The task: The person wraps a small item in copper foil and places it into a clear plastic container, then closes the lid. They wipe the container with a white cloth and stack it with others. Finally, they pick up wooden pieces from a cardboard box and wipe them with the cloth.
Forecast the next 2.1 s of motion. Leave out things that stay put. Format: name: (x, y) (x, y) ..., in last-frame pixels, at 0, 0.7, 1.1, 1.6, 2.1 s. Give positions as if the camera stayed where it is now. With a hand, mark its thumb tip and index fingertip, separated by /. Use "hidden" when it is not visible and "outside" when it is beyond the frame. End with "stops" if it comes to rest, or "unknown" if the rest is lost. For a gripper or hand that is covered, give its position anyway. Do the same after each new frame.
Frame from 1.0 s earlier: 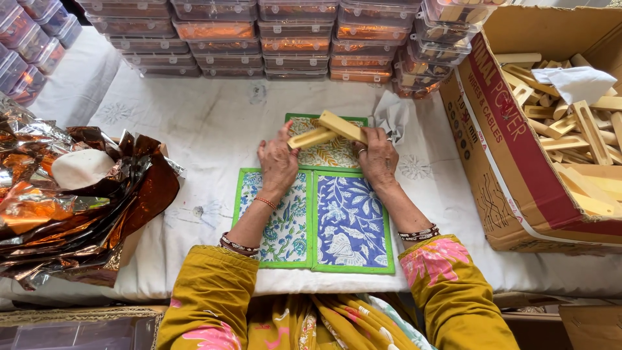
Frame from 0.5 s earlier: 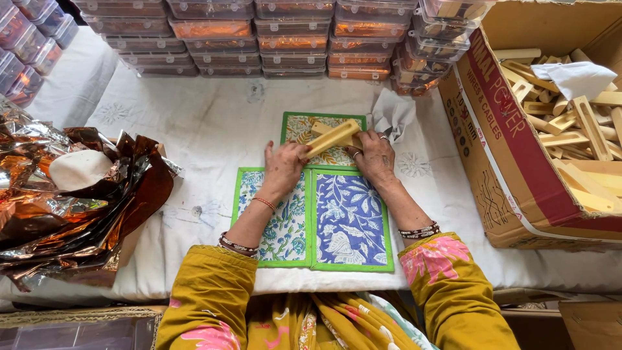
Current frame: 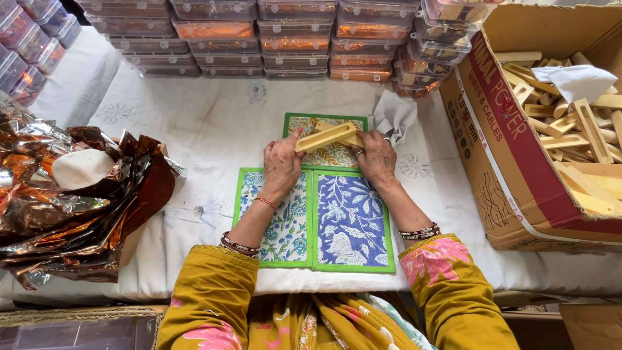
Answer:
grooved light wooden piece: (325, 137) (319, 148) (319, 155) (321, 150) (327, 149)
grooved light wooden piece: (341, 135) (321, 155) (321, 148) (322, 158) (327, 158)
left hand: (304, 152)/(301, 132) (308, 166)/(295, 123) (311, 163)/(305, 151) (308, 166)/(313, 137) (315, 166)/(313, 137)
right hand: (351, 149)/(359, 134) (340, 158)/(337, 140) (338, 158)/(335, 140) (335, 165)/(333, 141) (335, 159)/(336, 133)

